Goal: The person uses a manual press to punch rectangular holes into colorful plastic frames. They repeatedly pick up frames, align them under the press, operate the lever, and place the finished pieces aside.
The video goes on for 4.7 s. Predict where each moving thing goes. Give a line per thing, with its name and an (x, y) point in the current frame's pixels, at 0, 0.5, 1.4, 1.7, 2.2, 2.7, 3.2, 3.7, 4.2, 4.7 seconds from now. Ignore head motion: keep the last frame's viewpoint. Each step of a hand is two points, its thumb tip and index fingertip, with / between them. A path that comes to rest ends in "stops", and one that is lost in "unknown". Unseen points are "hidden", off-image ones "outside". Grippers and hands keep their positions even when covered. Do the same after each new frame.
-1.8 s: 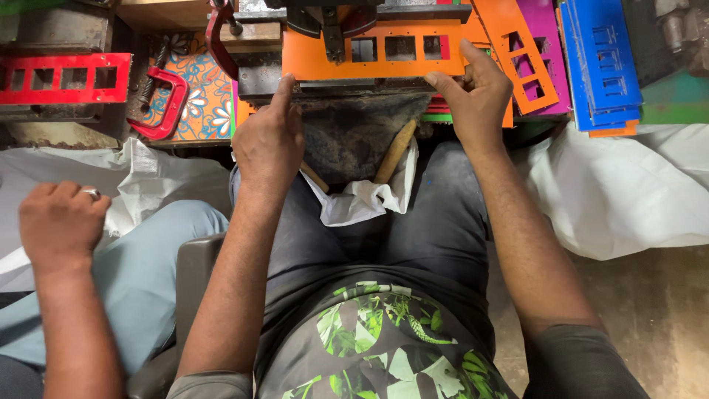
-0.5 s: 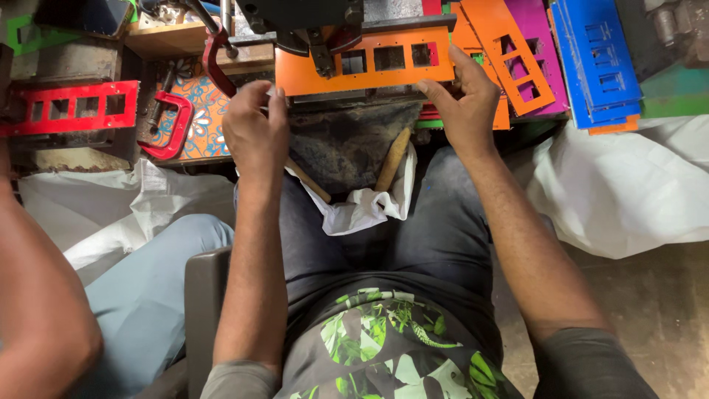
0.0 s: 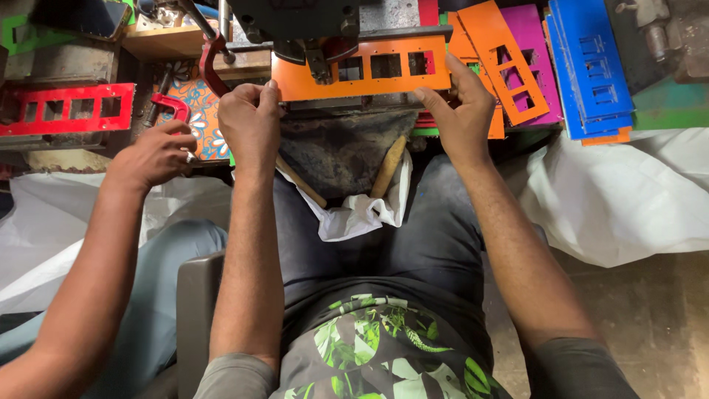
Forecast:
orange plastic frame: (361, 68) (370, 32) (282, 139) (195, 168) (84, 159) (126, 163) (145, 149) (134, 138) stops
orange plastic frame: (503, 62) (503, 62) (503, 62) (503, 62) (503, 62) (282, 101) (323, 78) (296, 85) (241, 104) (233, 82)
left hand: (270, 83)/(274, 99) (271, 43)/(275, 66) (187, 146)/(197, 160) (57, 172)/(73, 170) (75, 166)/(88, 169) (110, 134)/(112, 131) (130, 117)/(120, 122) (144, 161)/(145, 157) (201, 111)/(212, 112) (195, 125)/(179, 101)
right hand: (419, 91)/(441, 53) (439, 58)/(465, 18) (344, 123)/(345, 118) (237, 189)/(237, 182) (128, 209)/(130, 203) (292, 132)/(309, 123) (327, 119)/(351, 110) (310, 124)/(310, 105) (298, 128)/(294, 99) (292, 97)/(295, 83)

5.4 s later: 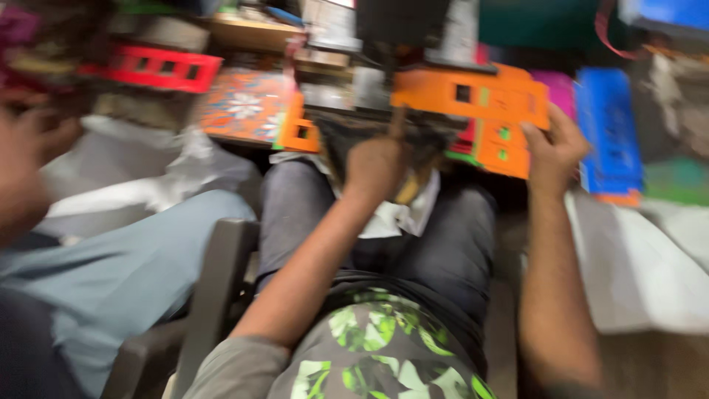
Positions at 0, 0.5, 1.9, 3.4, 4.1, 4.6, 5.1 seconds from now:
orange plastic frame: (470, 95) (474, 108) outside (549, 13) outside outside outside
left hand: (407, 152)/(397, 103) (424, 171)/(399, 125) (437, 59)/outside (489, 63)/(482, 28) (465, 50)/(461, 1) (468, 20)/outside outside
right hand: (526, 128)/(545, 104) (520, 130)/(523, 122) (596, 36)/(618, 15) (576, 74)/(590, 55) (598, 29)/(615, 11) outside outside

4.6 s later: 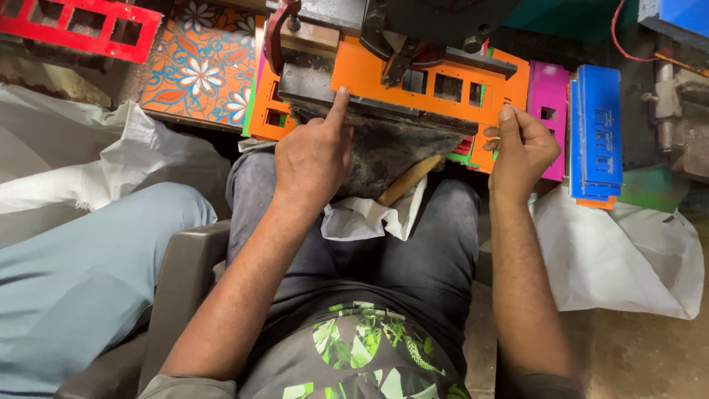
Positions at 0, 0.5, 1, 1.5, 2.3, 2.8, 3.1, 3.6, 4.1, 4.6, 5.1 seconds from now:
orange plastic frame: (419, 82) (436, 72) (439, 62) (439, 59) (443, 58) (334, 152) (268, 88) (261, 64) (282, 96) (278, 78) (278, 78)
orange plastic frame: (510, 94) (510, 94) (510, 94) (510, 94) (510, 94) (510, 94) (510, 94) (510, 94) (505, 86) (554, 85) (565, 147)
left hand: (349, 134)/(343, 87) (349, 66)/(336, 48) (358, 46)/(354, 48) (360, 41)/(355, 45) (365, 40)/(354, 40) (226, 85)/(233, 92) (232, 88)/(238, 90) (261, 43)/(254, 45) (269, 35)/(273, 39) (285, 57)/(287, 72) (514, 135)/(481, 144)
right hand: (506, 110)/(507, 105) (527, 85)/(535, 76) (528, 67)/(537, 56) (527, 62)/(534, 54) (529, 63)/(536, 54) (421, 186)/(415, 182) (304, 136)/(298, 141) (346, 162)/(341, 148) (534, 106)/(554, 118) (652, 77)/(644, 85) outside/(702, 126)

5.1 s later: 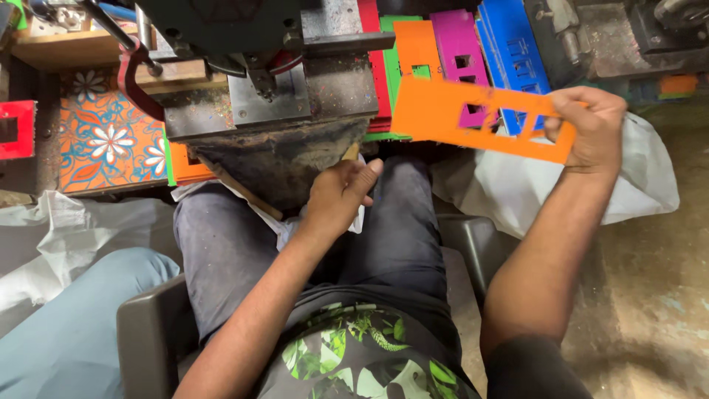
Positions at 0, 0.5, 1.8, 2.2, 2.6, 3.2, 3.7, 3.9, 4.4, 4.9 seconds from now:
orange plastic frame: (485, 120) (409, 106) (374, 69) (362, 69) (306, 73) (296, 81) (270, 84) (273, 80) (277, 74) (278, 71)
left hand: (377, 168)/(368, 171) (342, 121)/(354, 126) (312, 132)/(309, 93) (296, 135)/(292, 96) (237, 132)/(228, 97) (231, 146)/(221, 106) (214, 150)/(199, 118) (217, 142)/(202, 115) (224, 134)/(213, 104) (224, 140)/(211, 104)
right hand: (555, 97)/(552, 99) (489, 93)/(486, 71) (444, 91)/(451, 69) (431, 89)/(438, 66) (378, 91)/(384, 69) (366, 99)/(370, 80) (349, 101)/(355, 80) (351, 93)/(359, 71) (357, 85)/(366, 62) (363, 87)/(366, 65)

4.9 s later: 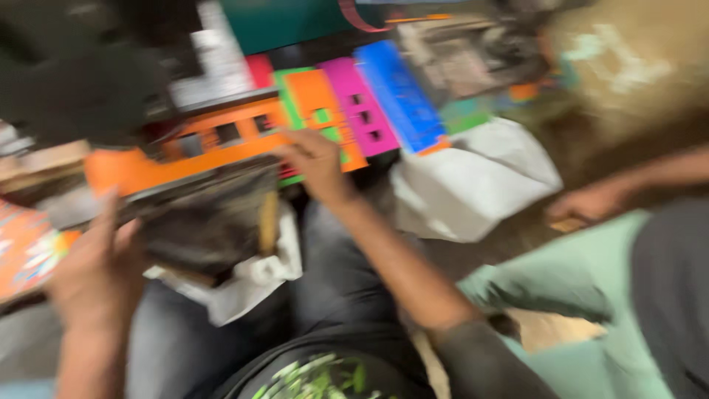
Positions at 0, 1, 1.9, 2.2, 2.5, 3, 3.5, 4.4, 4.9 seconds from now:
orange plastic frame: (188, 147) (216, 140) (212, 143) (211, 143) (211, 137) (211, 132) (218, 153) (53, 224) (95, 253)
left hand: (135, 233)/(112, 198) (154, 221)/(128, 182) (148, 222)/(125, 186) (117, 206)/(103, 197) (90, 170)/(112, 196) (110, 153)/(120, 173) (123, 183)/(131, 202) (55, 236)/(61, 241) (53, 214)/(52, 214)
right hand: (280, 149)/(279, 129) (292, 147)/(294, 128) (288, 148)/(290, 129) (290, 145)/(292, 121) (290, 119)/(292, 96) (284, 104)/(294, 74) (290, 130)/(304, 94) (147, 286)/(148, 294) (338, 152)/(360, 146)

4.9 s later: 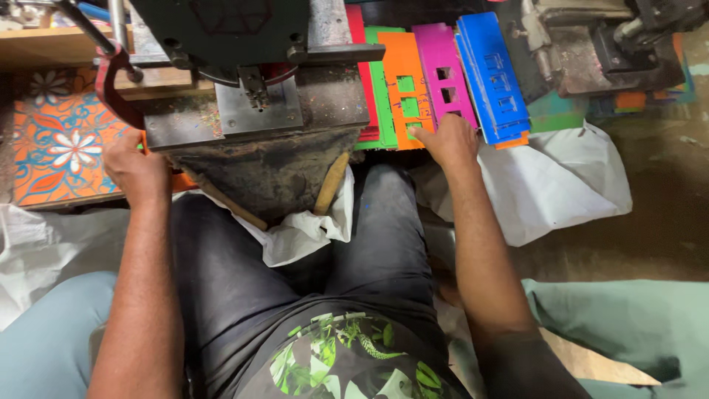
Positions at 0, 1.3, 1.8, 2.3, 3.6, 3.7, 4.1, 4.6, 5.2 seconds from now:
orange plastic frame: (175, 177) (197, 179) (197, 179) (197, 179) (197, 179) (197, 179) (197, 179) hidden hidden
orange plastic frame with pen marks: (405, 89) (404, 119) (393, 107) (389, 101) (371, 106) (352, 104) (331, 109) stops
left hand: (149, 135)/(148, 134) (341, 120)/(358, 128) (338, 119)/(356, 131) (317, 156)/(303, 122) (290, 158)/(281, 127) (268, 157)/(260, 124) (249, 162)/(242, 129) stops
right hand: (414, 131)/(438, 130) (461, 112)/(465, 81) (439, 120)/(448, 96) (434, 112)/(453, 77) (415, 115)/(428, 85) (395, 116)/(410, 87) (379, 118)/(392, 87) stops

